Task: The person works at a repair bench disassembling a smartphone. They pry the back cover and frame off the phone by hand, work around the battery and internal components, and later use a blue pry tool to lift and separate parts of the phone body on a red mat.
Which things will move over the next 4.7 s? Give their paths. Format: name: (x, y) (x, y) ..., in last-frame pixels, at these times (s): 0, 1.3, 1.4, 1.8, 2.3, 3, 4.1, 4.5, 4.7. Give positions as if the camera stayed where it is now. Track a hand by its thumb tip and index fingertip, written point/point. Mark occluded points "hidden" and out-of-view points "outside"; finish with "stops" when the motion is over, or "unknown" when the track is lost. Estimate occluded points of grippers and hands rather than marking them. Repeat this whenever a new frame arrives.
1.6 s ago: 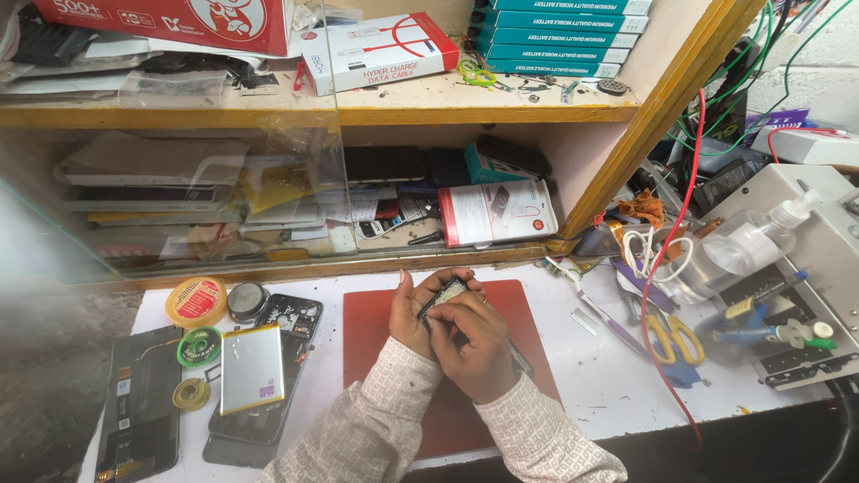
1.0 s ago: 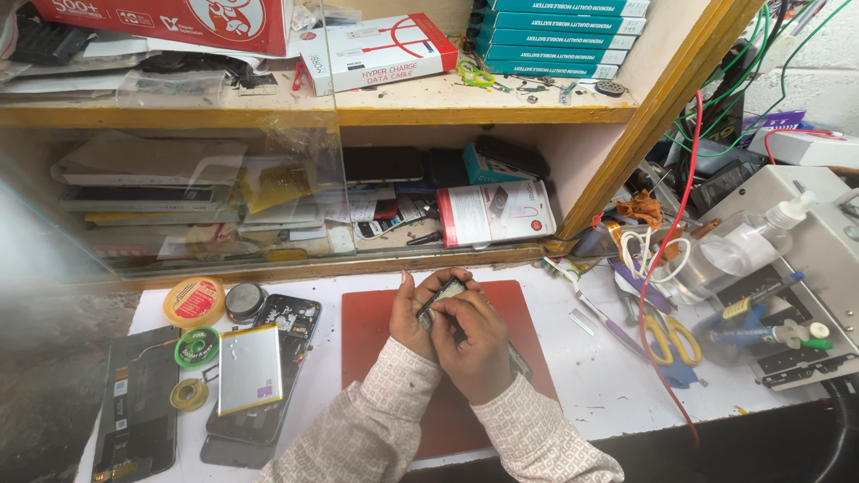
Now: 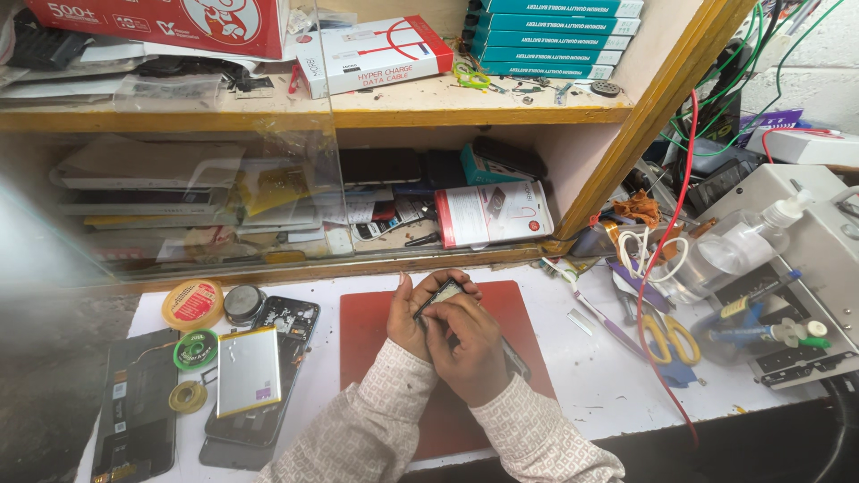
right hand: (431, 318)/(431, 310) (456, 290)/(458, 284) (458, 287)/(459, 280) (455, 292)/(458, 288) (431, 325)/(432, 319) (442, 311)/(444, 303) (464, 297)/(464, 285) (444, 317)/(441, 306) (455, 304)/(452, 291)

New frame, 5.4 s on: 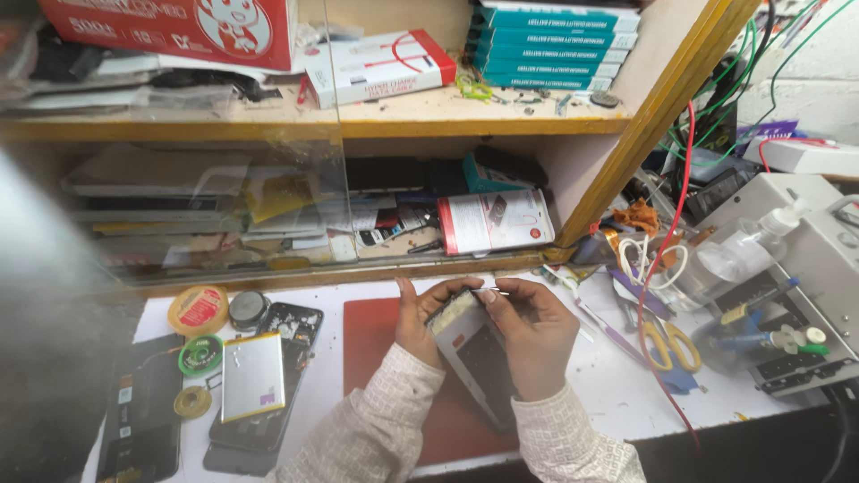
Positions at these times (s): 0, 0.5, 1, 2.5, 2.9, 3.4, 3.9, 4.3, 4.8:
small thin metal blade: (493, 291) (456, 326) (444, 317) hidden hidden hidden hidden hidden hidden
left hand: (394, 279)/(471, 284) (387, 276)/(466, 278) (405, 276)/(474, 275) stops
right hand: (494, 296)/(498, 282) (468, 331)/(468, 318) (450, 326)/(449, 310) (444, 336)/(434, 320) (443, 329)/(439, 319) stops

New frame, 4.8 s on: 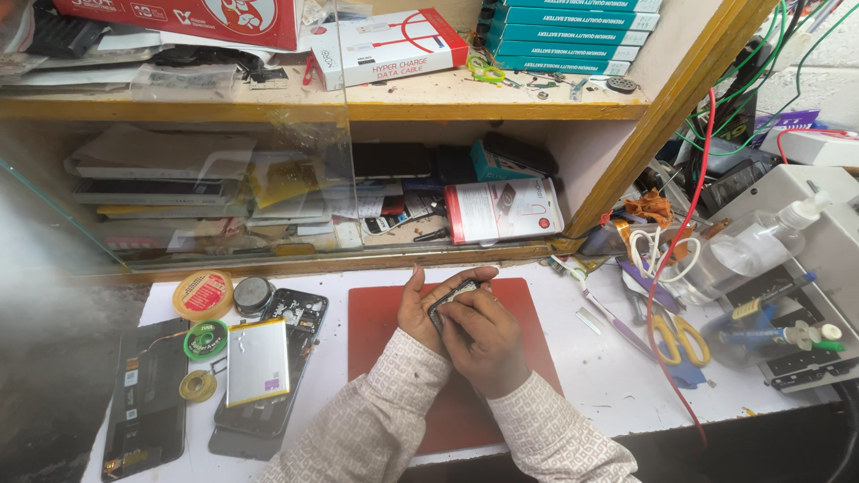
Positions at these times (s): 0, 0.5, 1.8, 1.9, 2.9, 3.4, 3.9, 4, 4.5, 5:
gray smartphone frame with black rim: (481, 343) (479, 343) (479, 342) (479, 342) (471, 333) (503, 311) (486, 314) stops
small thin metal blade: hidden hidden hidden hidden (482, 321) (514, 305) hidden hidden hidden hidden
left hand: (413, 266)/(486, 273) (410, 264)/(487, 274) (411, 264)/(485, 272) (411, 264)/(486, 273) (383, 254)/(463, 252) (462, 276)/(457, 266) (450, 286)/(444, 286) (449, 286)/(442, 288) stops
right hand: (446, 318)/(446, 306) (446, 324)/(442, 314) (445, 319)/(443, 306) (447, 319)/(442, 307) (487, 325)/(485, 320) (523, 308)/(527, 302) (495, 327)/(496, 320) (490, 328)/(490, 321) (486, 328)/(485, 319) (497, 320)/(497, 314)

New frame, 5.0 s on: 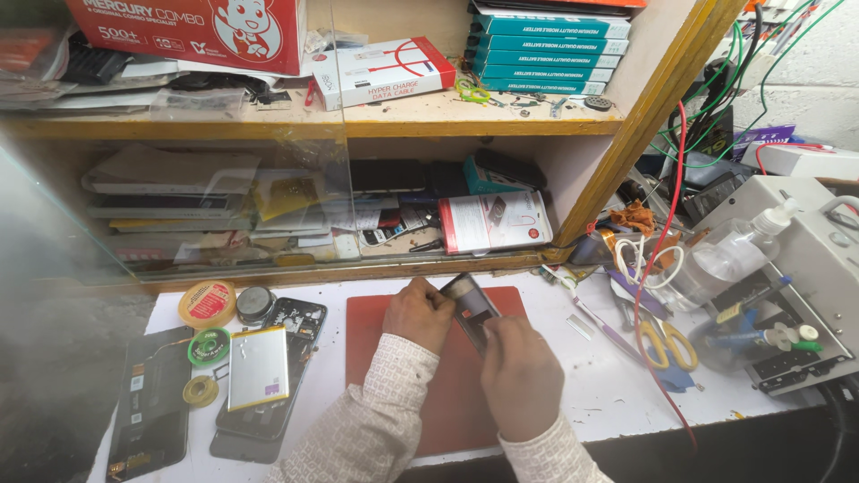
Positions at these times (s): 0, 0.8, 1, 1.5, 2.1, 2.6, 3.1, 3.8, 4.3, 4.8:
gray smartphone frame with black rim: (483, 325) (498, 326) (494, 327) (490, 325) (489, 325) (500, 322) (584, 327) (615, 339) (583, 337) (449, 310)
small thin metal blade: hidden (503, 319) (496, 323) hidden hidden hidden (594, 311) (626, 327) (594, 324) hidden
left hand: (446, 299)/(434, 303) (448, 290)/(447, 285) (447, 297)/(441, 298) (445, 301)/(438, 302) (442, 301)/(437, 302) (447, 299)/(438, 300) (492, 360)/(485, 334) (475, 351)/(455, 300) (503, 401)/(497, 366) (438, 278)/(456, 259)
right hand: (495, 332)/(494, 326) (509, 320)/(512, 314) (503, 326)/(505, 317) (501, 325)/(502, 319) (496, 328)/(496, 322) (513, 320)/(514, 313) (601, 319)/(604, 313) (631, 338)/(634, 330) (604, 335)/(605, 328) (466, 307)/(464, 300)

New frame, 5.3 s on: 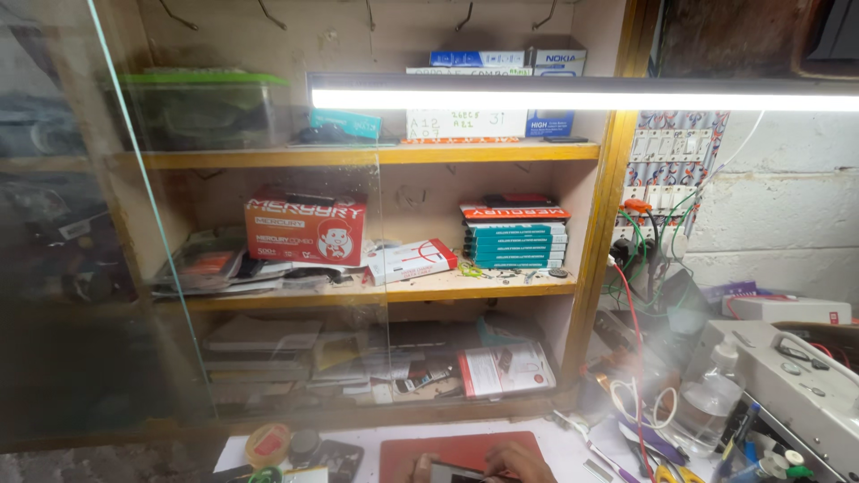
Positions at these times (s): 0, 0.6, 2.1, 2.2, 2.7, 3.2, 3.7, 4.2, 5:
gray smartphone frame with black rim: (463, 476) (462, 472) outside outside outside stops
left hand: (444, 432)/(445, 417) (443, 450)/(439, 436) outside outside outside outside outside outside outside
right hand: (468, 469)/(475, 461) (473, 439)/(481, 437) outside outside outside outside outside outside outside

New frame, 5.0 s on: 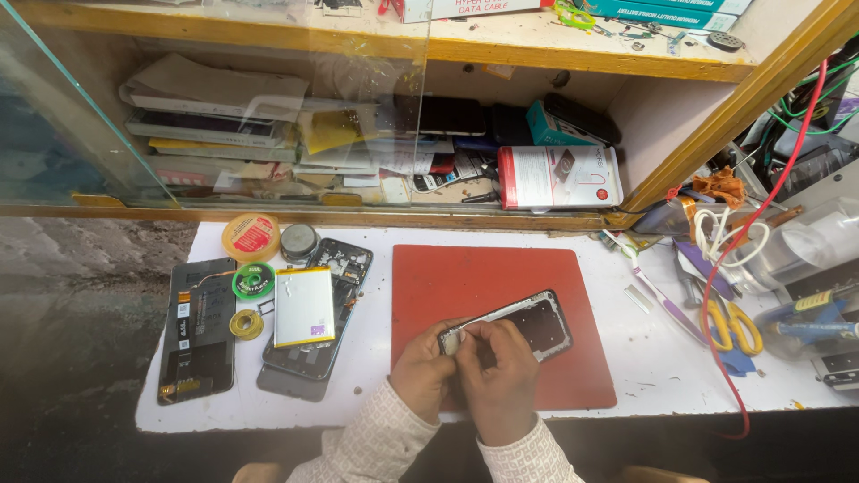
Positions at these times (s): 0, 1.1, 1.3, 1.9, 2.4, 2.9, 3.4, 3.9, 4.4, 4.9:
small thin metal blade: (460, 334) (499, 312) (517, 305) (451, 337) (505, 313) (455, 330) (490, 312) (520, 295) (548, 280) (537, 285)
right hand: (467, 336)/(472, 331) (505, 314)/(509, 312) (518, 308)/(522, 305) (462, 344)/(461, 332) (511, 315)/(512, 309) (465, 334)/(466, 329) (474, 327)/(475, 323) (489, 313)/(487, 309) (557, 274)/(561, 273) (540, 280)/(541, 276)

